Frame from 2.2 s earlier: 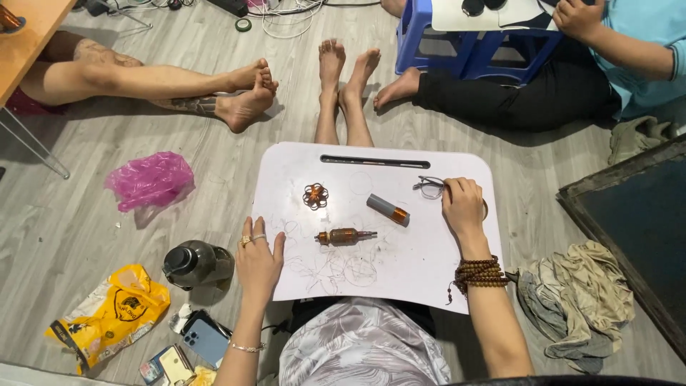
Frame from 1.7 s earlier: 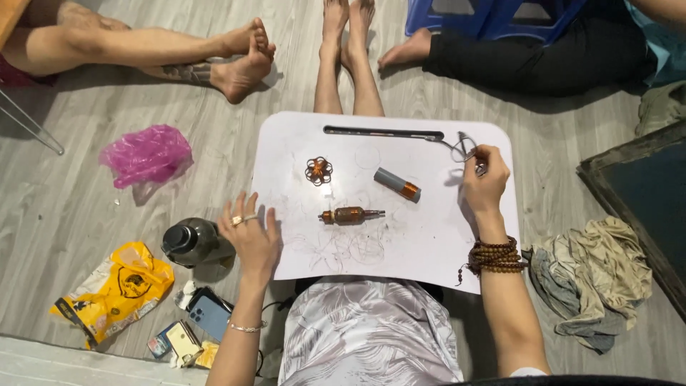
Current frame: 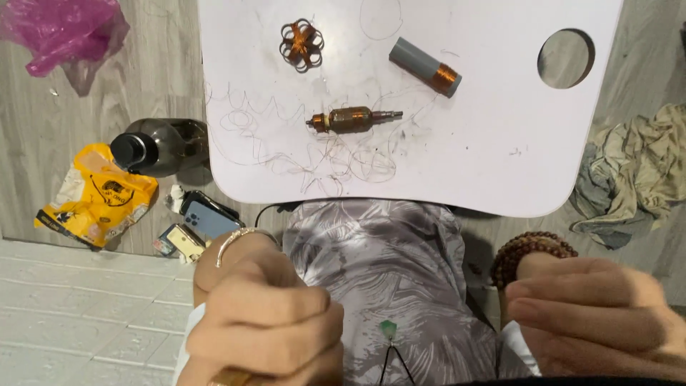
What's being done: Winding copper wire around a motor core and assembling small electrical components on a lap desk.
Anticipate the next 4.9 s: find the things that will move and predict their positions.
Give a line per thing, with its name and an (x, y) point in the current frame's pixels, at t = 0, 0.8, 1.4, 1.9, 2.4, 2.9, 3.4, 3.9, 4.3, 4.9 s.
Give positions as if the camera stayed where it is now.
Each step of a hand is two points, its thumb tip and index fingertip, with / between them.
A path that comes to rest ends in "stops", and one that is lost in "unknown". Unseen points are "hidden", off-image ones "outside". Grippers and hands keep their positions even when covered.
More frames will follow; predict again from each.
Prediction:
thin loose copper wire: (322, 155) (322, 155) (322, 155) (322, 155) (334, 156) (409, 135) (394, 135) (360, 111) (327, 125) (324, 117)

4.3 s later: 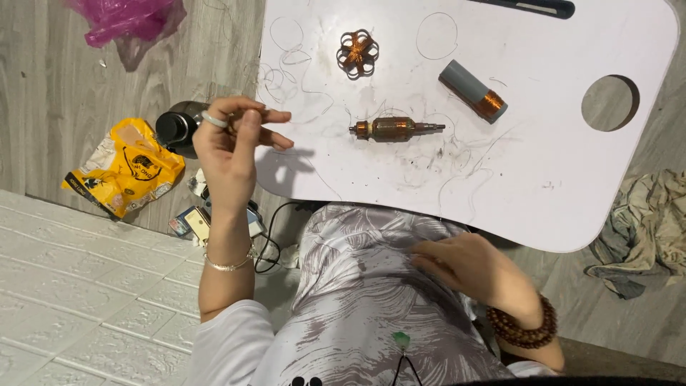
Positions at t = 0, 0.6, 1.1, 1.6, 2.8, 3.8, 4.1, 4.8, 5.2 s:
thin loose copper wire: (381, 139) (372, 136) (373, 139) (385, 152) (401, 153) (418, 150) (423, 144) (398, 143) (404, 149)
left hand: (255, 113)/(260, 108) (319, 211)/(331, 201) (348, 202)/(352, 196) (391, 216)/(387, 211) (270, 144)/(272, 145) (306, 149)/(305, 148) (337, 155)/(335, 154) (375, 168)/(377, 165) (386, 177)/(387, 179)
right hand: (419, 260)/(410, 253) (357, 224)/(361, 215) (362, 215)/(358, 194) (409, 215)/(412, 213) outside (631, 191)/(643, 176) (640, 119)/(654, 105) (530, 170)/(548, 136) (407, 178)/(405, 174)

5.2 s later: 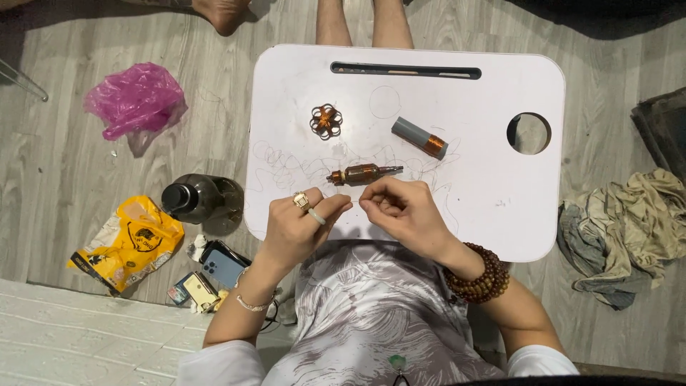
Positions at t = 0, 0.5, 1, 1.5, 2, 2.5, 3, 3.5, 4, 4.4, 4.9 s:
thin loose copper wire: (359, 186) (363, 192) (357, 192) (362, 208) (356, 198) (354, 190) (359, 189) (360, 193) (368, 198) (379, 194) (391, 189)
left hand: (344, 199)/(346, 201) (332, 200)/(334, 200) (347, 204)/(349, 206) (335, 234)/(333, 238) (327, 214)/(334, 199) (334, 182)/(339, 183) (348, 190)/(348, 193) (360, 213)/(349, 213) (345, 206)/(336, 216) (330, 200)/(323, 211) (310, 194)/(305, 201)
right hand: (363, 204)/(361, 201) (400, 194)/(402, 197) (361, 212)/(353, 202) (395, 190)/(387, 194) (382, 210)/(373, 212) (412, 209)/(415, 174) (361, 197)/(361, 196) (371, 206)/(372, 213) (408, 192)/(409, 200) (463, 183)/(463, 191) (565, 175)/(569, 173)

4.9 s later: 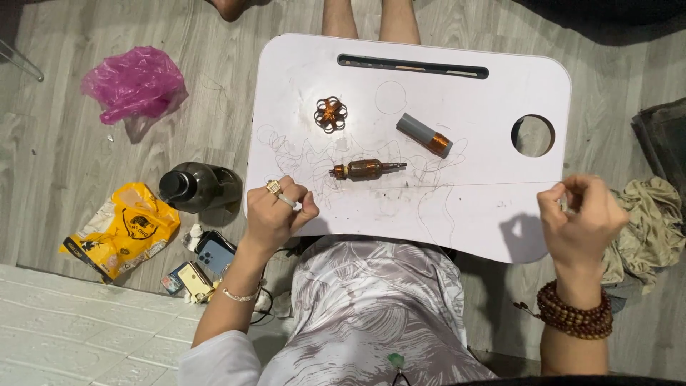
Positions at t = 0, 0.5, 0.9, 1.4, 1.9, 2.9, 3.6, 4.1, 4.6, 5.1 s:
thin loose copper wire: (391, 188) (390, 189) (384, 186) (360, 186) (371, 191) (360, 192) (397, 180) (419, 172) (437, 172) (431, 183)
left hand: (309, 190)/(303, 197) (300, 183)/(296, 189) (323, 190)/(320, 196) (340, 197)/(340, 197) (319, 195)/(323, 199) (335, 202)/(339, 203) (294, 180)/(294, 177) (282, 175)/(283, 172) (341, 185)/(338, 137) (422, 166)/(427, 167)
right hand: (565, 181)/(569, 179) (659, 200)/(658, 204) (627, 176)/(623, 176) (361, 213)/(353, 201) (441, 188)/(436, 190) (368, 203)/(372, 206) (553, 191)/(558, 189) (645, 182)/(647, 184) (550, 176)/(561, 172) (483, 139)/(471, 148)

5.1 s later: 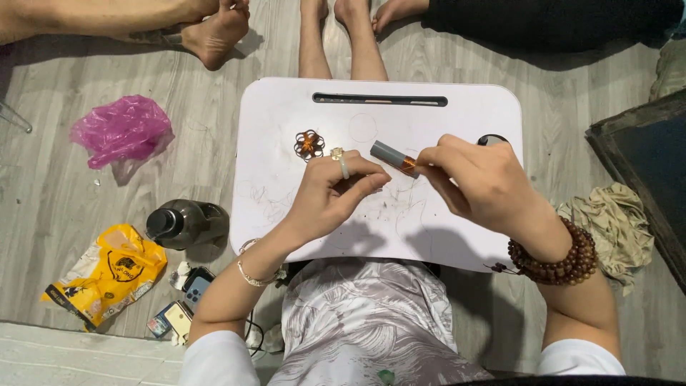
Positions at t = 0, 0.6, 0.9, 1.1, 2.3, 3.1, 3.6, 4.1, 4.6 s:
gray plastic tube with copper winding: (394, 159) (394, 159) (394, 159) (394, 159) (410, 140) (428, 118) (423, 113) (436, 115) (438, 108)
thin loose copper wire: (393, 193) (390, 199) (395, 201) (399, 203) (377, 177) (395, 208) (394, 209) (396, 194) (401, 209)
left hand: (385, 180)/(389, 181) (356, 188)/(358, 177) (386, 190)/(384, 149) (402, 182)/(408, 175) (367, 157)/(369, 156) (413, 152)/(419, 149) (392, 152)/(403, 154) (367, 152)/(378, 153) (381, 154)/(389, 155)
right hand: (429, 153)/(420, 161) (434, 147)/(428, 149) (436, 160)/(430, 164) (432, 172)/(427, 174) (412, 157)/(413, 139) (433, 157)/(415, 122) (430, 154)/(412, 120) (450, 147)/(422, 112) (453, 140)/(421, 106)

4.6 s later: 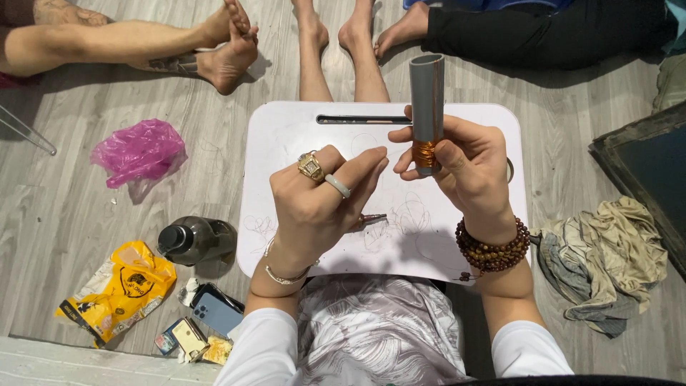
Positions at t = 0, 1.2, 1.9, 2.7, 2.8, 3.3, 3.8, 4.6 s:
gray plastic tube with copper winding: (428, 115) (405, 137) (407, 156) (432, 151) (428, 153) (421, 163) (394, 134) (413, 141)
left hand: (373, 155)/(381, 156) (396, 153)/(380, 92) (366, 139)/(380, 114) (363, 155)/(377, 150) (368, 155)/(382, 151) (394, 176)/(393, 164) (359, 141)/(357, 133) (370, 162)/(378, 150)
right hand: (443, 143)/(413, 114) (420, 170)/(403, 142) (416, 173)/(393, 146) (428, 162)/(416, 134) (422, 164)/(411, 136) (411, 171)/(405, 135) (474, 150)/(466, 144) (442, 163)/(421, 144)

